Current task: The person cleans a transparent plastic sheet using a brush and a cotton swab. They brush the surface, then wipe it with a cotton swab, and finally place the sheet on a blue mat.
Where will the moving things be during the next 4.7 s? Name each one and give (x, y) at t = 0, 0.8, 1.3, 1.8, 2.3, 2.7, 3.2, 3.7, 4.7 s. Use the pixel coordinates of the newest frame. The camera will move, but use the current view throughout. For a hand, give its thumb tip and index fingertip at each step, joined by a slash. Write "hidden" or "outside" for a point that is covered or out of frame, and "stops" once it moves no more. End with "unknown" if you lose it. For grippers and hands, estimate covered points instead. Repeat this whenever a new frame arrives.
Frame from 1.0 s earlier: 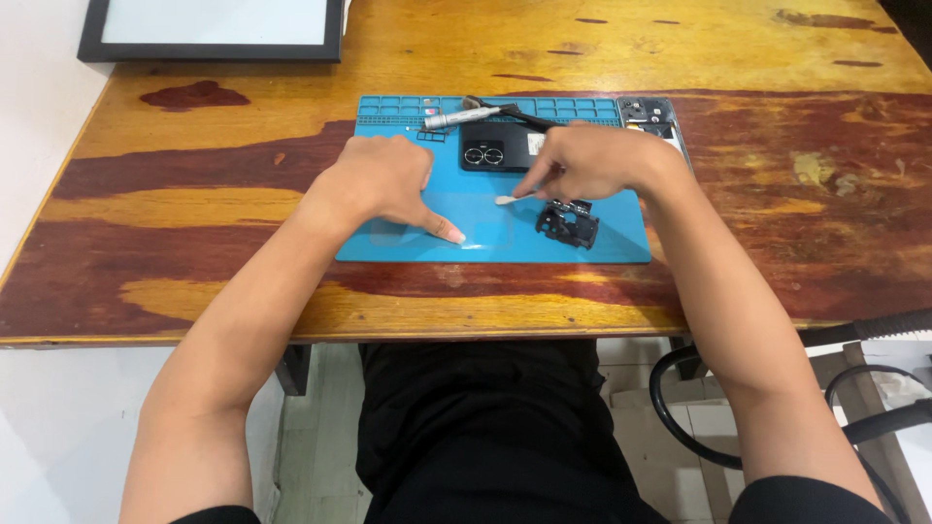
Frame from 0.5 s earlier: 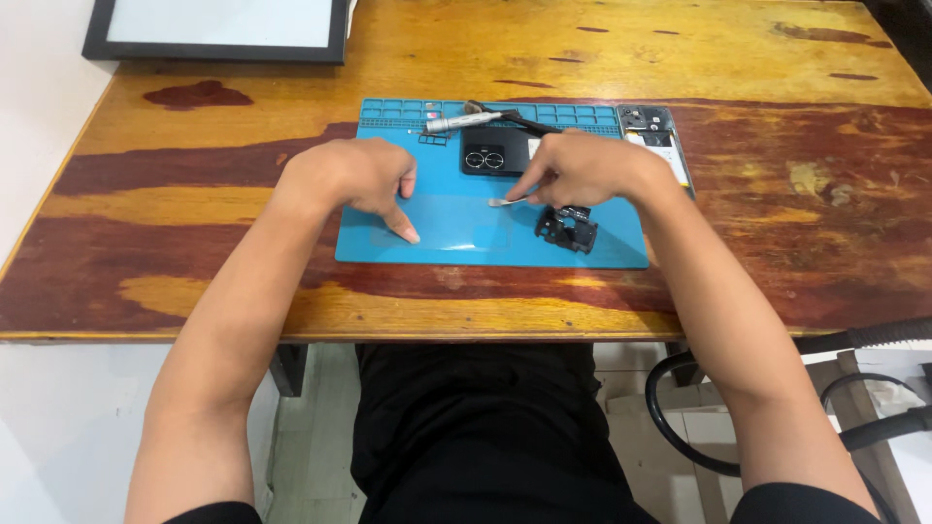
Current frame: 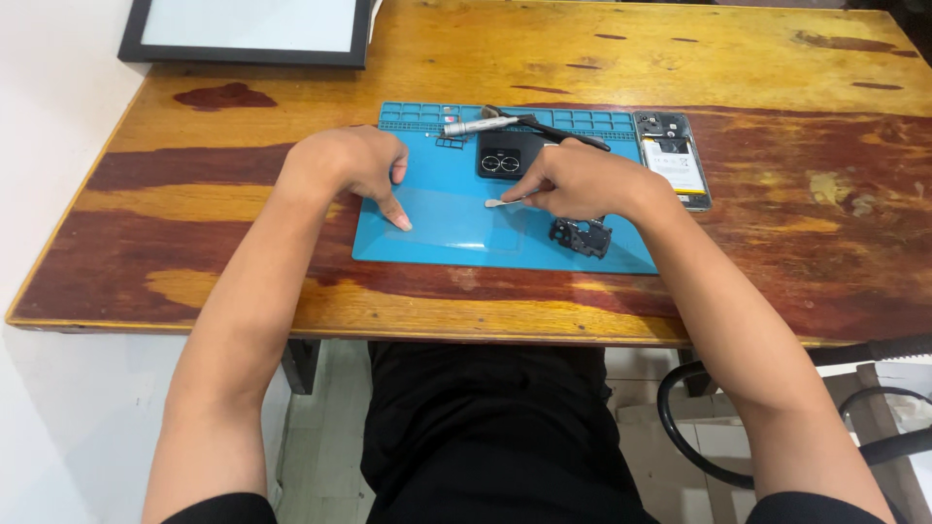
small metal scraper tool: (505, 202) (532, 195) (514, 191) (541, 207) (518, 209) (519, 206) (474, 213) (457, 210) (446, 208)
left hand: (398, 235)/(386, 183) (372, 182)/(368, 170) (388, 150)/(386, 132) (429, 242)/(417, 118) (428, 254)/(415, 134) (432, 255)/(417, 134) (421, 250)/(411, 136) (397, 231)/(380, 117) (396, 228)/(376, 116)
right hand: (529, 202)/(503, 199) (543, 203)/(523, 195) (547, 192)/(514, 185) (575, 205)/(556, 198) (548, 211)/(526, 207) (547, 208)/(527, 202) (507, 217)/(481, 213) (495, 214)/(465, 207) (482, 208)/(452, 203)

